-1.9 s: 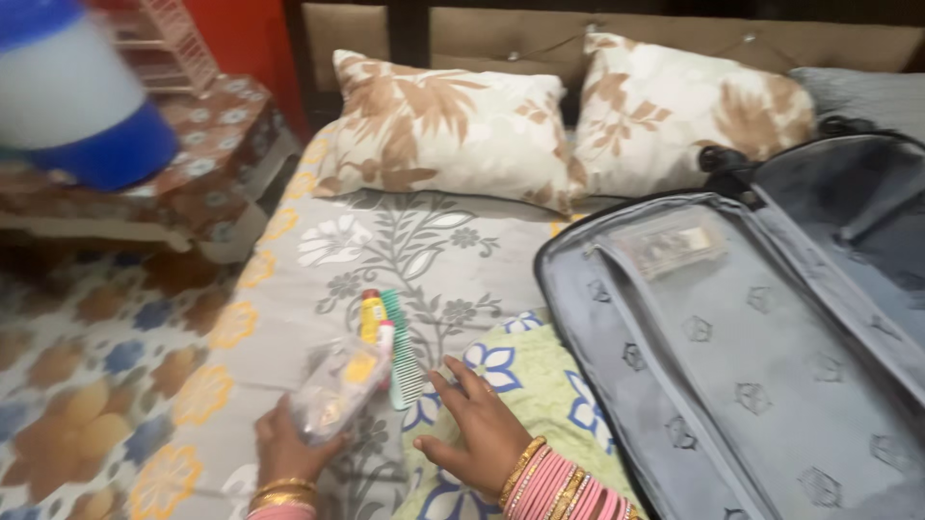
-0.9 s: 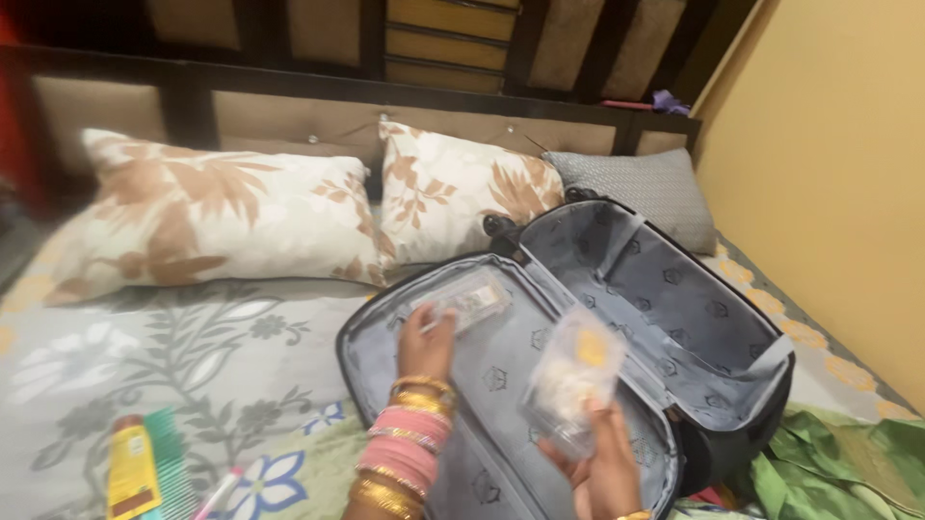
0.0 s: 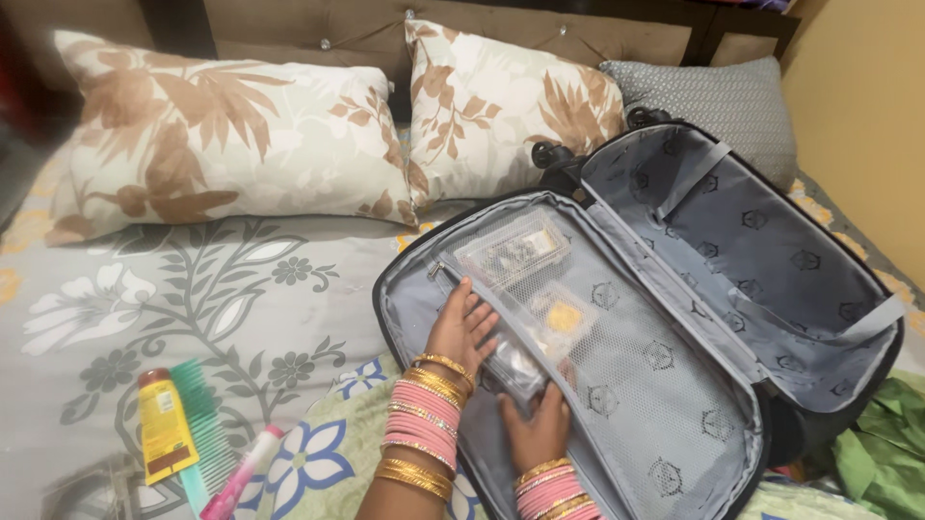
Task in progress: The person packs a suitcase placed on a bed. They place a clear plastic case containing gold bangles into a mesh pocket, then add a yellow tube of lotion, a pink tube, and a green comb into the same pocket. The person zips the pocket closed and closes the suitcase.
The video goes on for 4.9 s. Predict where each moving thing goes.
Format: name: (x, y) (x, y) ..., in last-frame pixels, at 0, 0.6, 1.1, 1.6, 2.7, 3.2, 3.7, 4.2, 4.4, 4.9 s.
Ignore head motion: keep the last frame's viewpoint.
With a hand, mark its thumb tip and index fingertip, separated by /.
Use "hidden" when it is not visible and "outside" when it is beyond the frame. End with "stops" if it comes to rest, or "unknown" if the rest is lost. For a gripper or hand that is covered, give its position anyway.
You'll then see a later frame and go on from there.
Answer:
clear plastic case with yellow and white items: (538, 338) (563, 294) (563, 302) stops
clear plastic bangle case: (90, 494) (90, 494) (90, 494) (90, 494) (90, 494) (90, 494) (119, 514) (112, 503) (104, 474) (661, 356)
bunch of thin gold bangles: hidden hidden hidden hidden hidden hidden hidden hidden (113, 429) (713, 331)
left hand: (463, 281)/(475, 295) (470, 294)/(487, 296) (465, 292)/(468, 294) (472, 288)/(477, 287) (482, 304)/(490, 301) (400, 309)/(383, 287) outside outside outside (631, 460)/(609, 349)
right hand: (501, 394)/(544, 364) (513, 341)/(535, 330) (512, 354)/(552, 333) (521, 363)/(544, 349) (510, 405)/(537, 369) (468, 404)/(471, 366) outside/(178, 508) (271, 490)/(264, 448) (322, 476)/(308, 438) (674, 413)/(647, 359)

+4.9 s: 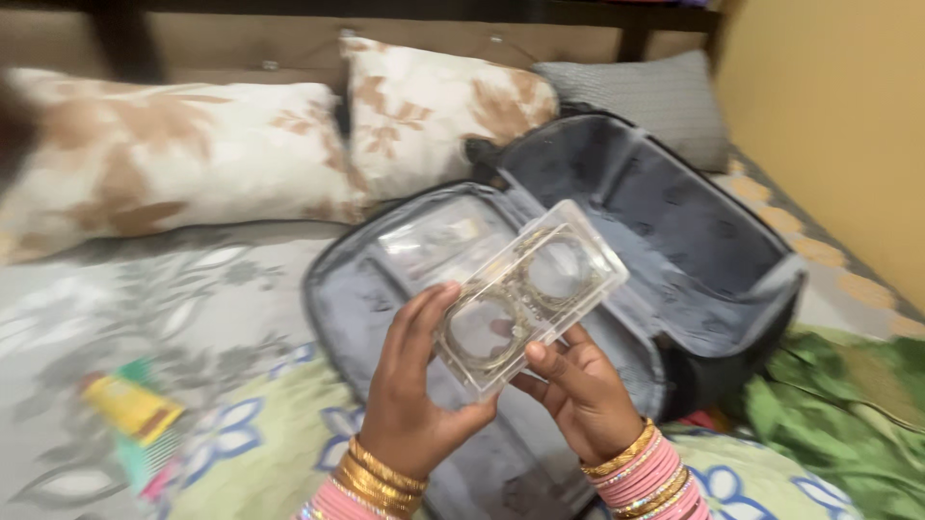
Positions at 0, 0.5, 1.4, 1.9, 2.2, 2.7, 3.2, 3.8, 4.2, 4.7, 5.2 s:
clear plastic bangle case: (526, 299) (544, 338) (536, 334) (537, 334) (530, 333) (537, 345) (529, 348) (531, 364) (538, 346) (552, 333) (554, 336)
bunch of thin gold bangles: (559, 269) (570, 330) (559, 330) (557, 331) (556, 330) (553, 338) (551, 346) (558, 357) (562, 333) (570, 315) (572, 319)
left hand: (494, 389)/(452, 287) (505, 390)/(511, 329) (512, 368)/(508, 329) (512, 360)/(506, 335) (505, 360)/(510, 330) (506, 352)/(511, 332) (504, 357)/(510, 333) (478, 358)/(445, 334) (504, 361)/(478, 347) (512, 349)/(498, 353) (517, 352)/(510, 364)
right hand: (538, 346)/(527, 308) (572, 359)/(594, 306) (592, 356)/(607, 347) (584, 338)/(600, 336) (578, 344)/(576, 322) (580, 350)/(574, 336) (573, 359)/(572, 349) (563, 394)/(573, 390) (542, 396)/(529, 400) (557, 379)/(546, 392) (563, 378)/(559, 394)

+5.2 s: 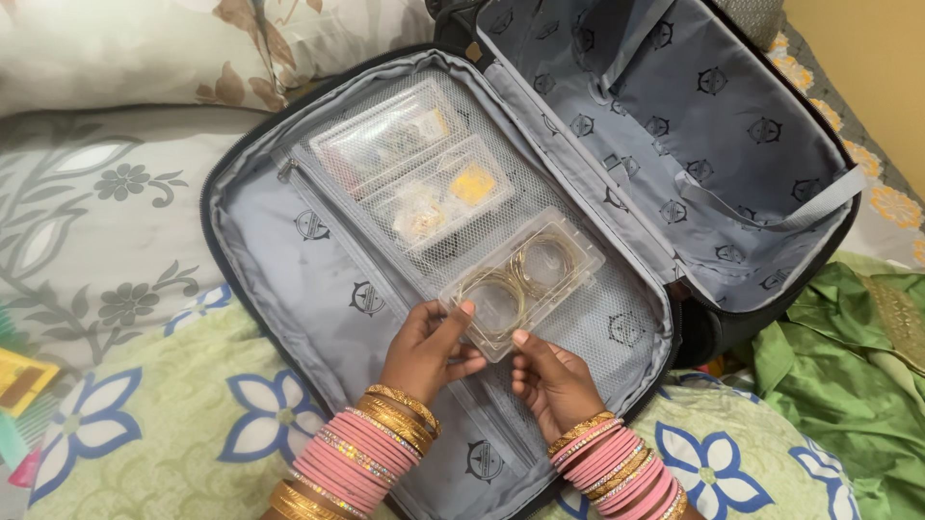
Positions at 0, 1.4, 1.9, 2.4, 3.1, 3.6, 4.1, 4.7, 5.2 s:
clear plastic bangle case: (520, 283) (517, 311) (497, 306) (494, 308) (495, 278) stops
bunch of thin gold bangles: (546, 263) (542, 311) (542, 311) (545, 311) (539, 326) (524, 324) (523, 318) (513, 321) (496, 318)
thick patterned gold bangle: hidden hidden hidden hidden (565, 319) (551, 323) (551, 321) (559, 339) (558, 329)
left hand: (467, 305)/(461, 314) (468, 303)/(441, 267) (414, 286)/(382, 242) (423, 301)/(399, 248) (501, 340)/(504, 324) (494, 331)/(510, 310) (517, 356)/(513, 303) (517, 354)/(500, 286) (510, 353)/(496, 278)
right hand: (524, 336)/(518, 353) (640, 290)/(643, 282) (521, 355)/(530, 317) (527, 345)/(536, 325) (579, 333)/(537, 309) (544, 371)/(516, 325) (538, 376)/(516, 341) (534, 377)/(532, 371) (533, 367)/(526, 345)

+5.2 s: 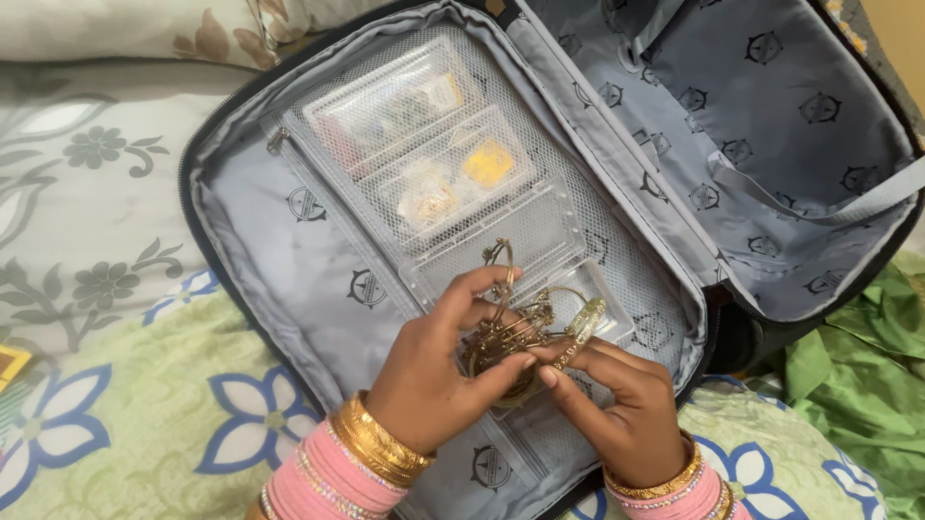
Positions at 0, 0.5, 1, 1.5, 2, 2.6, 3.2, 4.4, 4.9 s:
bunch of thin gold bangles: (509, 318) (484, 329) (515, 371) (533, 388) (557, 354) (582, 312) (579, 304) (559, 316) (497, 306)
thick patterned gold bangle: (578, 334) (610, 317) (602, 380) (578, 413) (597, 403) (598, 380) (586, 353) (575, 363) (541, 368)
left hand: (523, 362)/(510, 275) (475, 335)/(493, 315) (489, 342)/(522, 315) (513, 365)/(533, 331) (510, 340)/(526, 299) (487, 321)/(516, 307) (498, 325)/(520, 286) (452, 280)/(531, 301) (489, 317)/(510, 289)
right hand: (548, 374)/(541, 349) (572, 355)/(575, 343) (613, 336)/(582, 328) (583, 367)/(549, 363) (602, 370)/(589, 325) (602, 367)/(607, 318) (607, 349)/(622, 315) (590, 364)/(597, 326) (547, 377)/(558, 347)

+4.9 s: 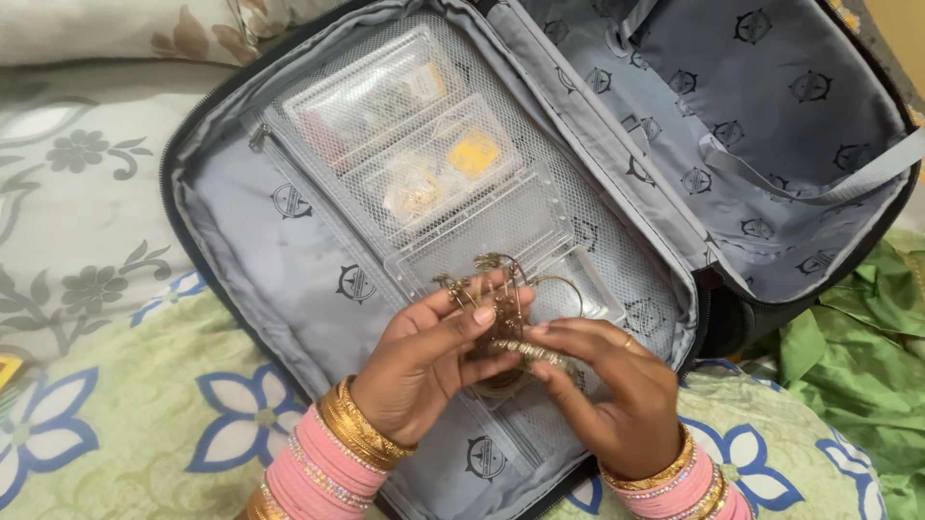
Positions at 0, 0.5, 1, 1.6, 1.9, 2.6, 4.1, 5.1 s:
bunch of thin gold bangles: (488, 296) (473, 302) (427, 283) (443, 292) (473, 289) (485, 309) (502, 326) (491, 328)
thick patterned gold bangle: (533, 357) (505, 393) (438, 405) (452, 439) (557, 310) (535, 313) (592, 318) (570, 318)
left hand: (479, 307)/(502, 278) (491, 320)/(501, 275) (434, 279)/(446, 253) (426, 265)/(471, 254) (480, 316)/(511, 281) (507, 331)/(512, 321) (501, 325)/(504, 281) (514, 339)/(495, 274)
right hand: (539, 365)/(549, 336) (505, 404)/(516, 354) (475, 467)/(469, 426) (493, 475)/(496, 457) (555, 358)/(562, 344) (545, 354)/(537, 329) (573, 354)/(585, 304) (581, 358)/(583, 298)

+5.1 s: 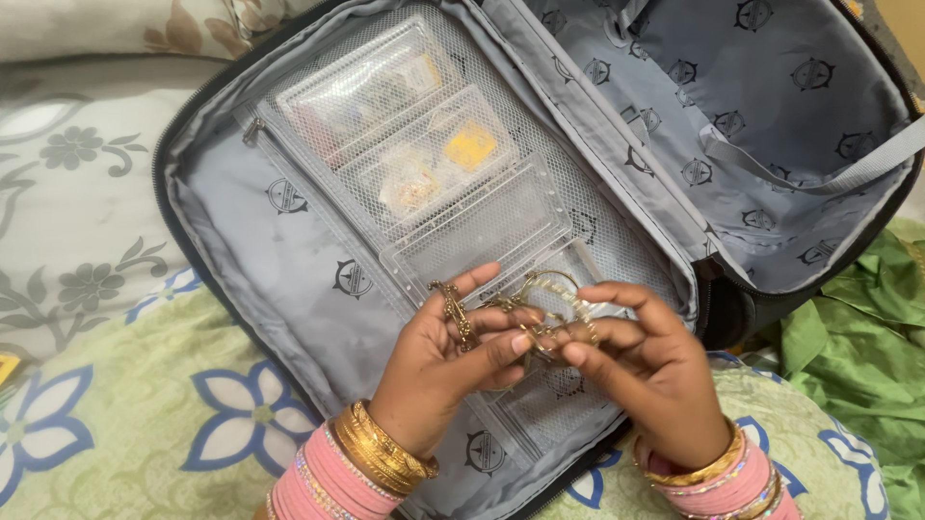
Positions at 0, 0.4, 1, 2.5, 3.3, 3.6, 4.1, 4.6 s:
bunch of thin gold bangles: (488, 325) (479, 325) (476, 320) (483, 315) (489, 356) (503, 368) (523, 400) (549, 358)
thick patterned gold bangle: (568, 315) (573, 325) (589, 323) (610, 317) (571, 356) (548, 360) (549, 419) (565, 379)
left hand: (511, 336)/(492, 271) (512, 340)/(495, 275) (510, 336)/(509, 284) (502, 340)/(504, 271) (447, 316)/(488, 273) (474, 330)/(507, 289) (542, 430)/(577, 343) (536, 381)/(541, 323)
right hand: (580, 355)/(581, 294) (571, 355)/(584, 305) (578, 342)/(584, 299) (580, 337)/(601, 295) (551, 386)/(570, 310) (541, 384)/(567, 312) (657, 486)/(563, 299) (571, 368)/(553, 315)

